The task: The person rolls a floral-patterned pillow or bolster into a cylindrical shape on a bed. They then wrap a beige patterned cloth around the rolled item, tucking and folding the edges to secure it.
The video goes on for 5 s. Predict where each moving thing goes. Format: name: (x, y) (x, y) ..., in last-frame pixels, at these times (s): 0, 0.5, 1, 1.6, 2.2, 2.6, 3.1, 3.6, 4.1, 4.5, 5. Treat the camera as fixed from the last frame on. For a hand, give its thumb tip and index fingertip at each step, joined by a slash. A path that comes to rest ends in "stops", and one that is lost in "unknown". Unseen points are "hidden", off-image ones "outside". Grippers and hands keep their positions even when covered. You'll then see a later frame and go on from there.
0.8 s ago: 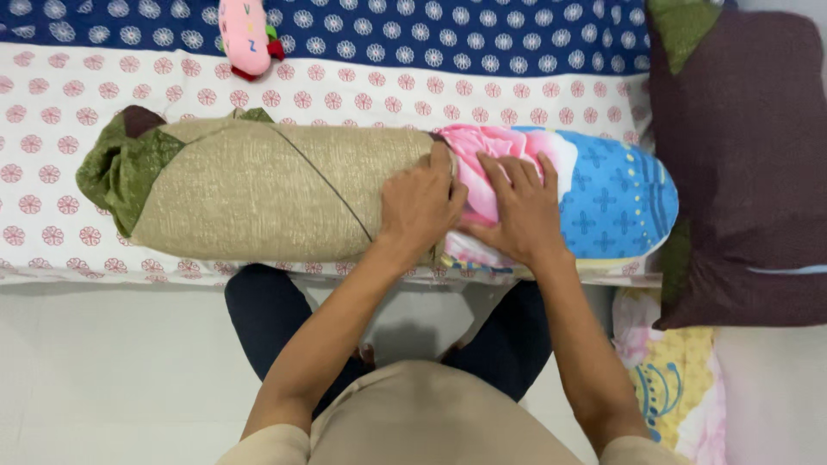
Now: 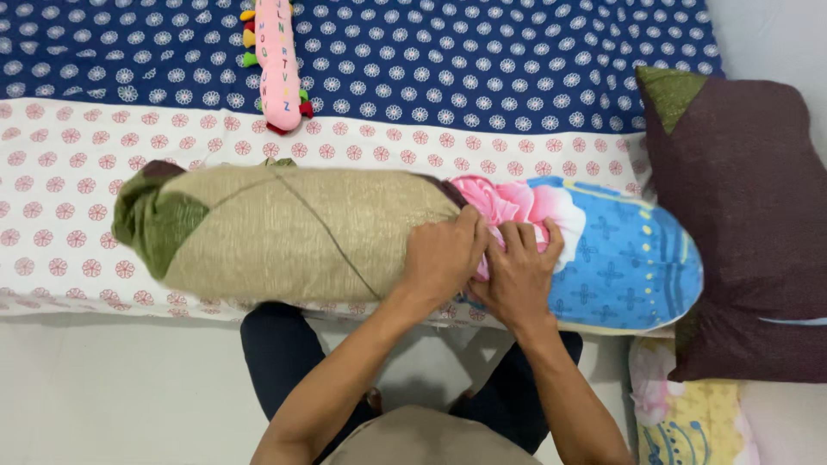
floral bolster pillow: (581, 252) (551, 288) (526, 308) (537, 247) (527, 242) (531, 245) (535, 217) (537, 230) (534, 248) (544, 254) (581, 231)
beige patterned bolster cover: (295, 232) (300, 211) (279, 222) (269, 214) (258, 206) (265, 210) (276, 194) (276, 192) (261, 208) (275, 214) (302, 184)
left hand: (486, 226)/(471, 228) (459, 278)/(440, 282) (454, 242)/(437, 236) (431, 224)/(412, 232) (421, 200)/(412, 199) (455, 219)/(447, 224) (441, 266)/(424, 267) (442, 209)/(413, 200) (425, 190)/(407, 177) (447, 203)/(436, 195) (469, 227)/(465, 225)
right hand: (473, 278)/(486, 226) (445, 314)/(455, 275) (459, 277)/(479, 240) (463, 248)/(467, 220) (449, 260)/(435, 223) (445, 262)/(442, 245) (450, 283)/(452, 264) (449, 232)/(458, 178) (435, 306)/(437, 235) (437, 286)/(446, 236) (452, 256)/(451, 229)

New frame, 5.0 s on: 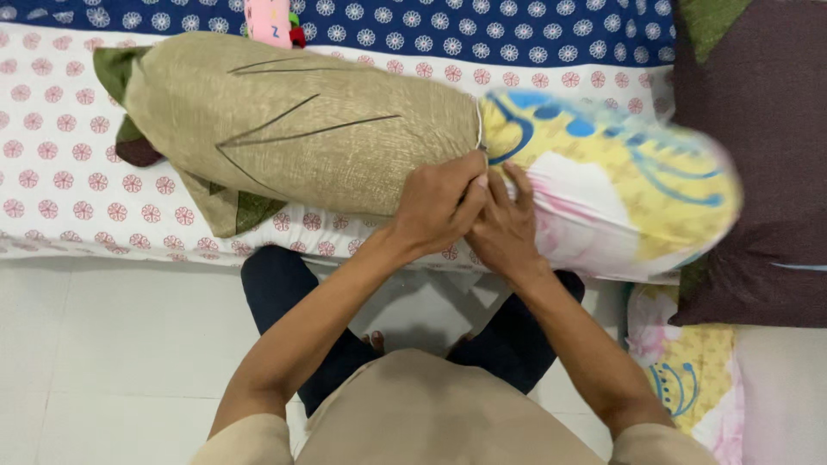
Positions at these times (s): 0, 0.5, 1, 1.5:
floral bolster pillow: (601, 183) (579, 183) (577, 181) (568, 187)
beige patterned bolster cover: (300, 127) (301, 127) (290, 136) (282, 147)
left hand: (482, 177)/(477, 175) (484, 184)/(458, 179) (438, 142)/(421, 147) (462, 158)/(435, 142)
right hand: (461, 210)/(461, 181) (464, 252)/(462, 235) (498, 177)/(503, 173) (480, 217)/(506, 149)

